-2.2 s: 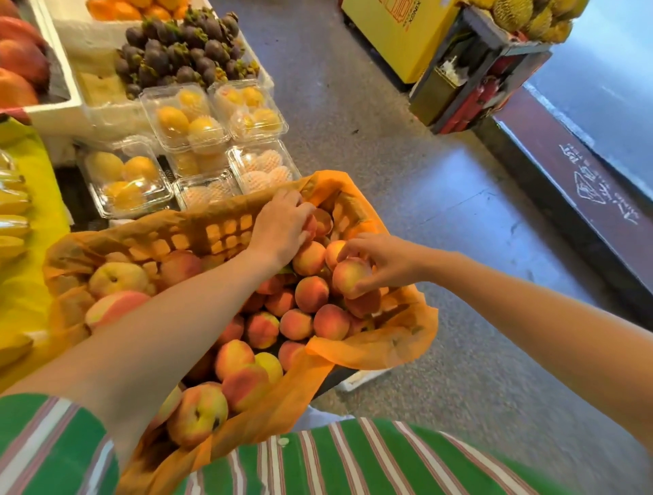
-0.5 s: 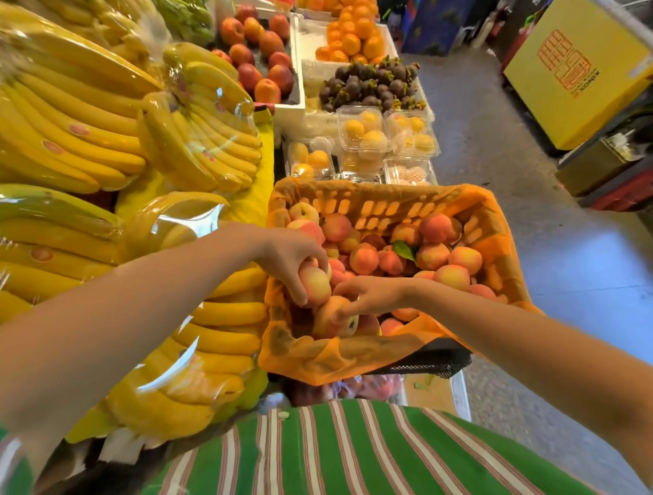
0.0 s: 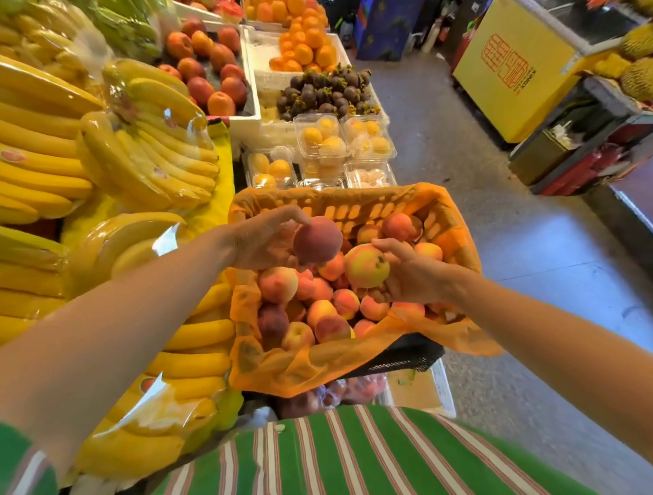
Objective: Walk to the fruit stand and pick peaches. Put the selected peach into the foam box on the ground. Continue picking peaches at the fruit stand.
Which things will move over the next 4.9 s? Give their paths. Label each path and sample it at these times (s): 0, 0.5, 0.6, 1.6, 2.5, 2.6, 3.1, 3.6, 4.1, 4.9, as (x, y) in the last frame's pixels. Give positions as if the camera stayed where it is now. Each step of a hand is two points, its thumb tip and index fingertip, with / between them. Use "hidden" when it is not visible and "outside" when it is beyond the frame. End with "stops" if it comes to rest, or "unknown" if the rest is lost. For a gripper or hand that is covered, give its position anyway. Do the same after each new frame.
yellow peach with dark spots: (379, 292) (460, 255) (470, 259) (454, 269) (600, 453) (595, 449) (477, 417) (405, 408) (407, 404) (403, 395)
crimson and pale yellow peach: (331, 263) (373, 235) (377, 245) hidden hidden hidden hidden hidden hidden hidden

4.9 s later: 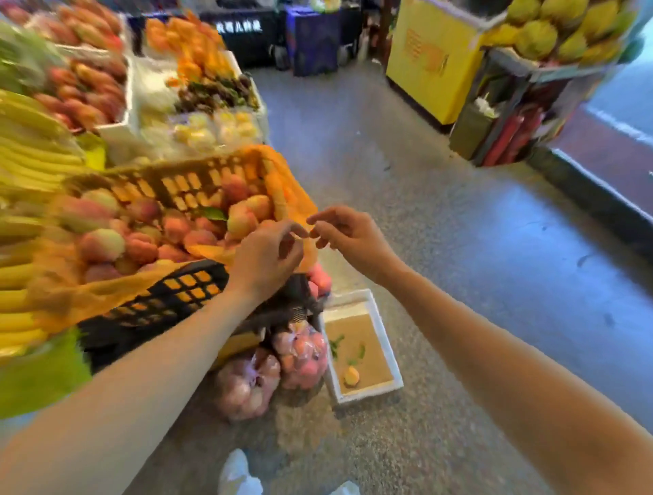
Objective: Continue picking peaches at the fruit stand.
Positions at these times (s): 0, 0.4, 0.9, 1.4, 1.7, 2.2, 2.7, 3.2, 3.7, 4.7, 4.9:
pink and cream peach: (84, 214) (84, 214) (87, 215) (90, 217) (88, 215) (89, 194) (143, 191) (195, 195) (234, 181) (249, 178) (249, 178)
pink and yellow peach: (102, 245) (102, 245) (102, 245) (102, 245) (102, 245) (121, 226) (179, 197) (232, 218) (249, 231) (226, 237) (226, 237)
left hand: (301, 241)/(306, 236) (133, 238)/(137, 227) (124, 217)/(127, 203) (90, 233)/(122, 215) (78, 230)/(118, 209) (90, 197)/(114, 186) (144, 190)/(170, 182) (191, 213)/(211, 186) (231, 194)/(240, 168) (177, 219)/(187, 218) (143, 243)/(160, 235)
right hand: (320, 229)/(313, 227) (180, 233)/(184, 226) (190, 247)/(194, 226) (176, 232)/(180, 216) (97, 250)/(118, 226) (112, 237)/(131, 213) (178, 217)/(182, 182) (231, 235)/(237, 207) (247, 243)/(256, 221) (205, 226)/(214, 215) (157, 260)/(169, 248)

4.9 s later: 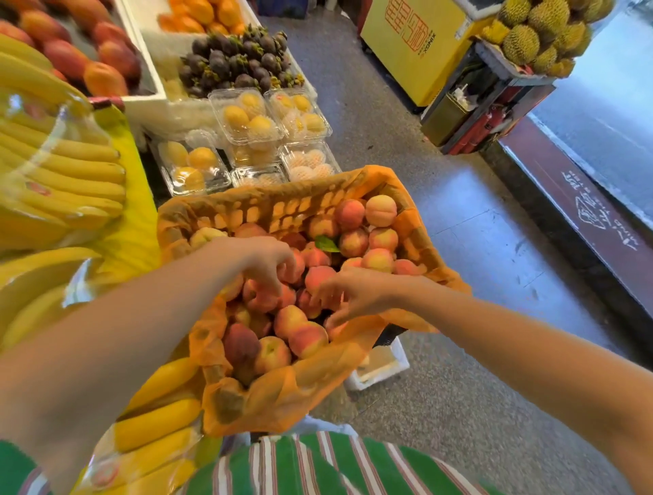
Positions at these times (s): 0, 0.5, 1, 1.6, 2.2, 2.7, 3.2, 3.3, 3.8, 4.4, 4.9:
pinkish red peach: (261, 295) (268, 298) (319, 258) (348, 241) (363, 234) (368, 226) (347, 251) (345, 256) stops
red and yellow-green peach: (308, 340) (311, 325) (359, 278) (411, 257) (430, 276) (427, 273) (429, 281) stops
dark red peach with green patch: (241, 344) (241, 344) (241, 344) (241, 344) (241, 344) (241, 344) (241, 344) (241, 344) (241, 344) (242, 344) (254, 323)
orange-red and yellow peach: (290, 322) (290, 322) (290, 322) (290, 322) (290, 322) (290, 322) (290, 322) (290, 322) (290, 322) (292, 325) (306, 315)
left hand: (280, 295)/(288, 280) (261, 312)/(278, 285) (328, 269)/(338, 251) (361, 235)/(368, 242) (369, 241)/(368, 225) (367, 237)/(374, 215) (342, 266)/(349, 238) (341, 266)/(347, 242) (284, 291)/(286, 284) (241, 352)/(259, 336) (253, 333)/(271, 318)
right hand: (327, 326)/(319, 302) (308, 343)/(296, 309) (352, 295)/(352, 258) (401, 276)/(398, 239) (430, 299)/(421, 263) (420, 283)/(411, 257) (378, 271)/(369, 245) (374, 273)/(364, 250) (326, 290)/(317, 275) (297, 335)/(273, 306) (310, 329)/(293, 298)

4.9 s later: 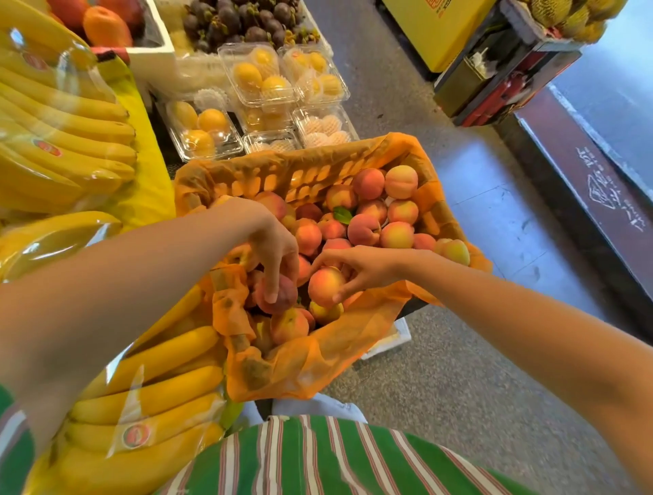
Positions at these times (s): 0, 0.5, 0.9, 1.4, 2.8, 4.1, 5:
yellow-green and red peach: (228, 210) (228, 210) (228, 210) (228, 210) (228, 210) (230, 215) (314, 189)
dark red peach with green patch: (276, 293) (331, 246) (360, 220) (369, 202) (386, 201) stops
orange-red and yellow peach: (326, 287) (381, 253) (406, 239) (439, 224) (431, 219) stops
rosy red peach: (269, 205) (269, 205) (269, 205) (269, 205) (269, 205) (277, 209) (365, 194)
left hand: (276, 303)/(292, 289) (327, 253)/(351, 238) (373, 220)/(377, 225) (363, 201)/(382, 212) (385, 209)/(392, 183) (235, 210)/(229, 185) (320, 162)/(320, 177)
right hand: (331, 300)/(313, 269) (383, 272)/(369, 234) (412, 244)/(390, 230) (449, 214)/(411, 217) (425, 225)/(424, 203) (273, 201)/(280, 202) (372, 168)/(341, 202)

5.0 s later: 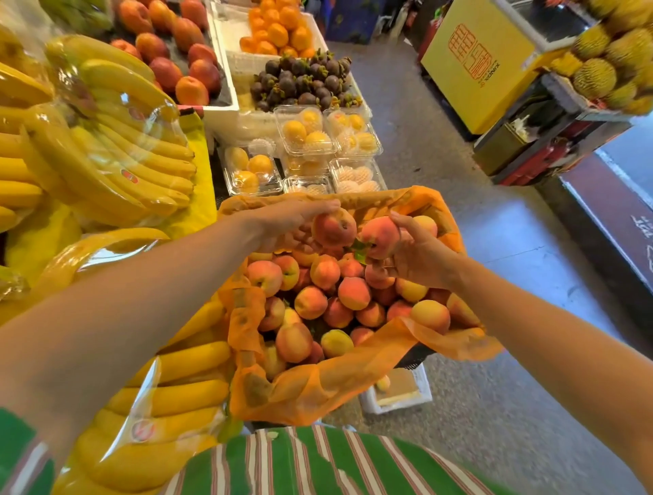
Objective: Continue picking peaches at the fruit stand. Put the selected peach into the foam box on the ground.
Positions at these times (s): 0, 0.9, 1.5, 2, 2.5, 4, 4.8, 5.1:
yellow-green and red peach: (334, 228) (325, 242) (398, 275) (550, 379) (491, 432) (399, 387) stops
rosy red peach: (380, 237) (369, 334) hidden hidden hidden hidden hidden hidden
left hand: (340, 205)/(340, 217) (330, 228)/(331, 230) (401, 260)/(406, 271) (575, 390)/(568, 388) (496, 440)/(491, 424) (421, 405)/(419, 403) (527, 371)/(511, 353) (354, 330)/(345, 294)
right hand: (388, 214)/(358, 242) (377, 333)/(360, 317) (390, 299)/(403, 249) (612, 443)/(607, 408) (536, 459)/(546, 444) (435, 395)/(432, 393) (536, 364)/(528, 340) (420, 350)/(410, 340)

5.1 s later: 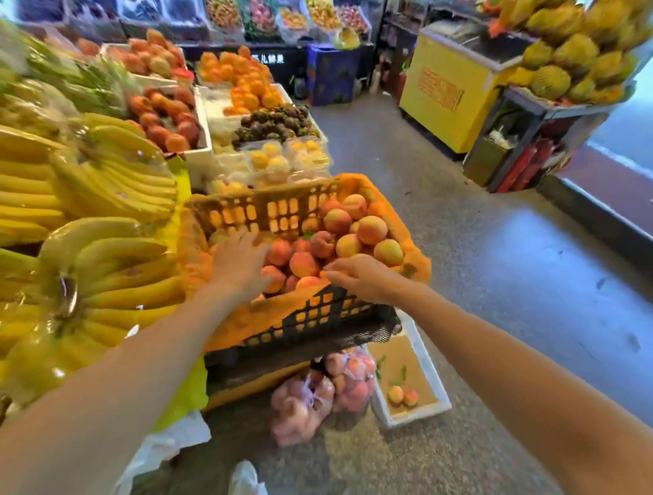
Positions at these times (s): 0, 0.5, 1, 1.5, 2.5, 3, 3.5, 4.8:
red and golden peach: hidden (289, 257) (277, 248) (275, 236) (313, 207) (328, 205) (341, 212) (392, 222)
deep red and yellow peach: (224, 255) (224, 255) (239, 248) (237, 244) (279, 203) (290, 209) (287, 239) (270, 232)
left hand: (275, 268)/(269, 245) (222, 246)/(222, 236) (234, 245)/(233, 241) (236, 252)/(237, 238) (280, 191)/(290, 202) (298, 202)/(305, 206) (286, 248)/(291, 226) (379, 238)/(371, 234)
right hand: (325, 274)/(328, 276) (283, 246)/(285, 239) (271, 252)/(274, 231) (273, 244)/(273, 225) (306, 216)/(310, 201) (324, 216)/(327, 199) (336, 226)/(340, 200) (377, 237)/(395, 212)

